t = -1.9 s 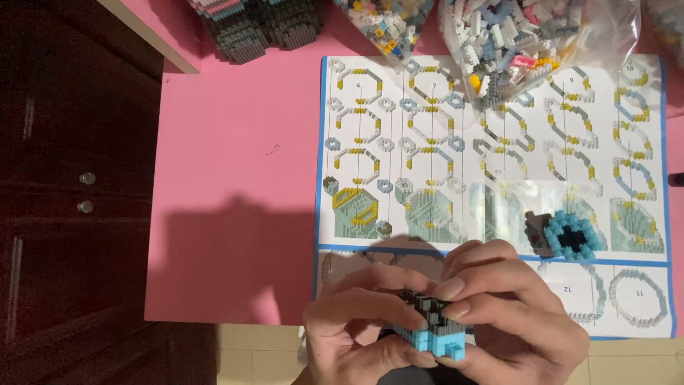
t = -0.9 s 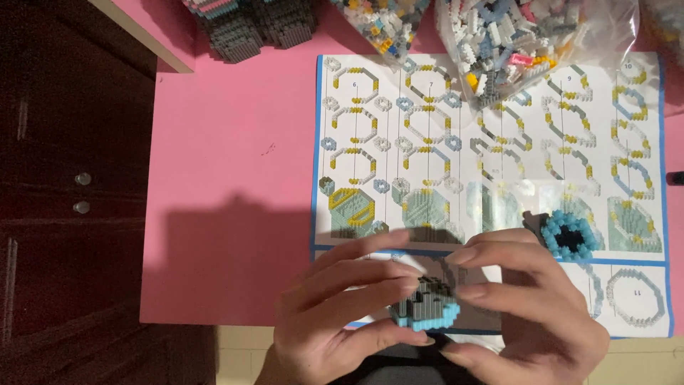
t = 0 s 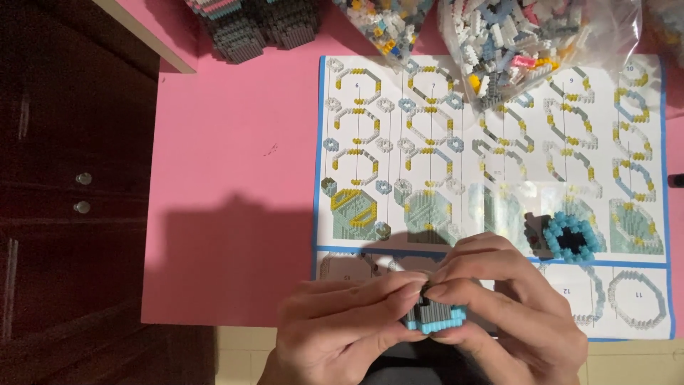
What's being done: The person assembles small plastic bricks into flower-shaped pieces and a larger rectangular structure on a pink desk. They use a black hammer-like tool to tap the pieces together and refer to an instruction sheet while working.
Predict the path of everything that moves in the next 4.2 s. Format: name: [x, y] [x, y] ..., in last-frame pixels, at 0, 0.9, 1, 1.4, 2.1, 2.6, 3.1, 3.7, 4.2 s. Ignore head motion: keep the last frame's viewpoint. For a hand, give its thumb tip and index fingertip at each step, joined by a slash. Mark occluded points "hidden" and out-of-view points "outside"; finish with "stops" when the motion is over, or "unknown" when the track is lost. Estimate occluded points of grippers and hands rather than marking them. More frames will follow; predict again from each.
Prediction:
blue and dark gray brick assembly: [434, 310] [459, 278] [450, 267] [446, 287] [433, 293] [429, 289] [431, 295] [436, 300] [438, 305]
left hand: [430, 333]/[411, 286] [476, 319]/[450, 238] [470, 310]/[424, 244] [461, 332]/[432, 264] [422, 343]/[426, 276] [426, 316]/[424, 263] [429, 315]/[427, 267] [431, 318]/[423, 250] [439, 321]/[427, 272]
right hand: [446, 334]/[435, 291] [498, 291]/[458, 252] [510, 306]/[501, 237] [459, 317]/[466, 273] [450, 305]/[447, 268] [432, 309]/[432, 273] [443, 314]/[439, 275] [440, 328]/[431, 280] [442, 332]/[434, 281]

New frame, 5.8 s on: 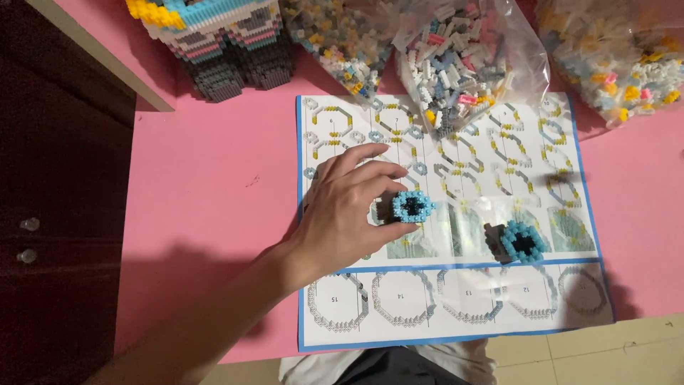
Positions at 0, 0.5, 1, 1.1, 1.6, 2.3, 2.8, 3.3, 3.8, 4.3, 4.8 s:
small black hammer: hidden [465, 253] [462, 255] [471, 260] [484, 255] [468, 248] [469, 246] [455, 241] [459, 236] [492, 251] [467, 253]
left hand: [414, 229]/[403, 196] [412, 233]/[398, 200] [407, 230]/[395, 203] [409, 230]/[395, 203] [408, 231]/[388, 205] [407, 231]/[388, 204] [409, 232]/[393, 204] [409, 233]/[393, 203] [409, 234]/[392, 208] stops

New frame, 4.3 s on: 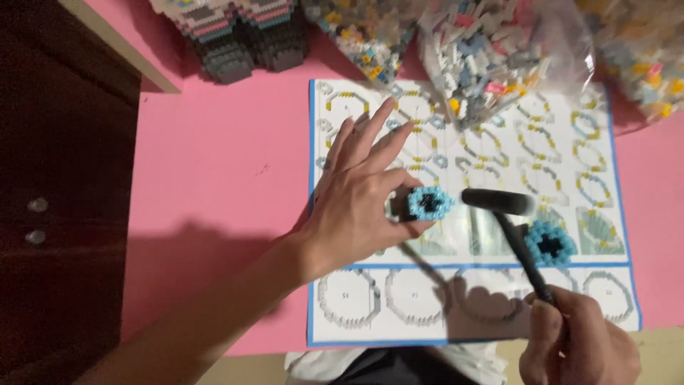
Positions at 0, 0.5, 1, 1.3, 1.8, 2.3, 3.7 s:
blue and dark gray brick assembly: [429, 203] [428, 203] [429, 204] [432, 199] [437, 207] [440, 217] [466, 253]
small black hammer: [519, 248] [492, 249] [499, 238] [609, 226] [627, 223] [599, 219] [599, 219]
left hand: [433, 226]/[409, 199] [429, 225]/[412, 202] [430, 225]/[413, 199] [428, 213]/[422, 186] [444, 219]/[430, 187] [448, 233]/[432, 200] [461, 267]/[457, 217]
right hand: [556, 299]/[543, 304] [524, 305]/[525, 296] [529, 295]/[524, 294] [613, 302]/[580, 297] [652, 276]/[627, 279] [577, 263]/[598, 253] [478, 285]/[492, 241]

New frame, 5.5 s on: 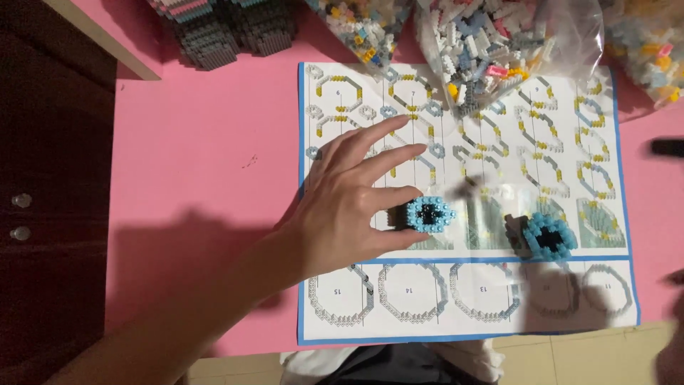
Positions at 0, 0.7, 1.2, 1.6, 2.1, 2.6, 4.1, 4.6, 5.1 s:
blue and dark gray brick assembly: [430, 215] [426, 220] [434, 212] [426, 212] [433, 217] [439, 216] [473, 269] [459, 250] [458, 240]
small black hammer: [669, 150] [482, 253] [484, 255] [477, 254] [675, 201] [621, 225] stops
left hand: [427, 237]/[421, 198] [424, 241]/[419, 204] [421, 238]/[415, 207] [420, 246]/[412, 209] [427, 239]/[420, 204] [435, 237]/[428, 199] [453, 260]/[449, 237] [445, 263]/[451, 229] [444, 253]/[452, 216]
right hand: [622, 307]/[615, 290] [531, 309]/[525, 301] [527, 318]/[520, 307] [527, 317]/[521, 315] [683, 265]/[668, 265] [543, 263]/[588, 237] [464, 295]/[469, 238] [468, 276]/[482, 235] [461, 267]/[470, 220]

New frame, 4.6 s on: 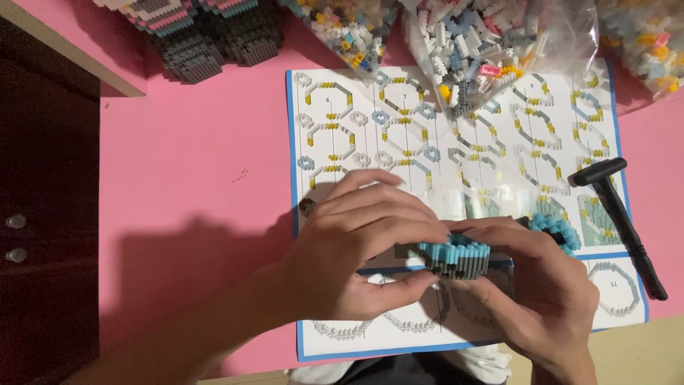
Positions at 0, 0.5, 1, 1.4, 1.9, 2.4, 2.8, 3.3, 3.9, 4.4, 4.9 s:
blue and dark gray brick assembly: [455, 257] [454, 246] [449, 244] [456, 245] [460, 257] [452, 257] [459, 244] [446, 244] [320, 279] [254, 173] [268, 168]
blue and dark gray brick assembly: [555, 231] [555, 231] [555, 231] [555, 231] [555, 231] [555, 231] [555, 231] [555, 231] [508, 276] [422, 204] [431, 213]
left hand: [441, 271]/[445, 237] [440, 261]/[445, 224] [448, 266]/[446, 222] [454, 290]/[445, 214] [453, 280]/[445, 219] [448, 269]/[438, 212] [458, 307]/[442, 200] [438, 259]/[446, 222] [321, 307]/[312, 256] [254, 198]/[247, 143] [259, 198]/[268, 139]
right hand: [466, 282]/[478, 239] [458, 273]/[466, 224] [457, 277]/[470, 223] [471, 274]/[489, 226] [481, 288]/[492, 227] [468, 287]/[472, 248] [464, 278]/[490, 238] [572, 273]/[642, 239] [503, 296]/[509, 249] [435, 233]/[429, 184] [421, 245]/[441, 199]

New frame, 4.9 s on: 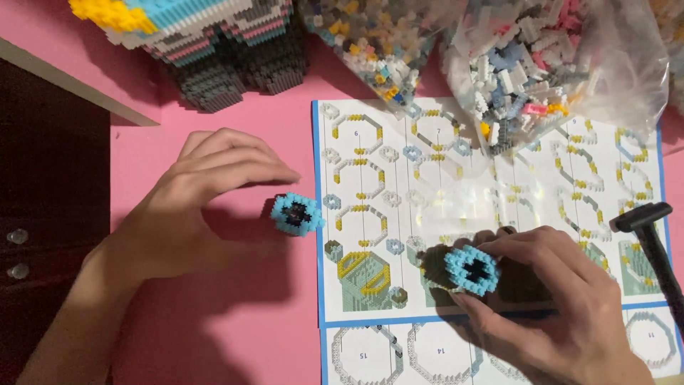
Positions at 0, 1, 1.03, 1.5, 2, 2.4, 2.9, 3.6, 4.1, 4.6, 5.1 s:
blue and dark gray brick assembly: [295, 214] [310, 324] [309, 324] [307, 327] [307, 329] [315, 333] [312, 319] [297, 300] [291, 293] [296, 305] [327, 331]
blue and dark gray brick assembly: [471, 269] [437, 377] [435, 379] [435, 382] [429, 374] [428, 354] [432, 341] [428, 323] [427, 326] [427, 326] [427, 334]
left hand: [284, 245]/[296, 183] [312, 358]/[321, 295] [313, 355]/[323, 294] [309, 348]/[321, 281] [309, 352]/[324, 269] [318, 374]/[315, 327] [315, 352]/[322, 300] [304, 320]/[303, 284] [295, 306]/[285, 276] [307, 314]/[291, 288] [325, 342]/[318, 312]
right hand: [458, 301]/[481, 251] outside/[434, 334] outside/[435, 334] outside/[442, 341] outside/[446, 341] [431, 374]/[441, 319] [425, 373]/[442, 308] [418, 371]/[445, 296] [414, 352]/[437, 307] [412, 360]/[441, 303] [422, 360]/[446, 304]

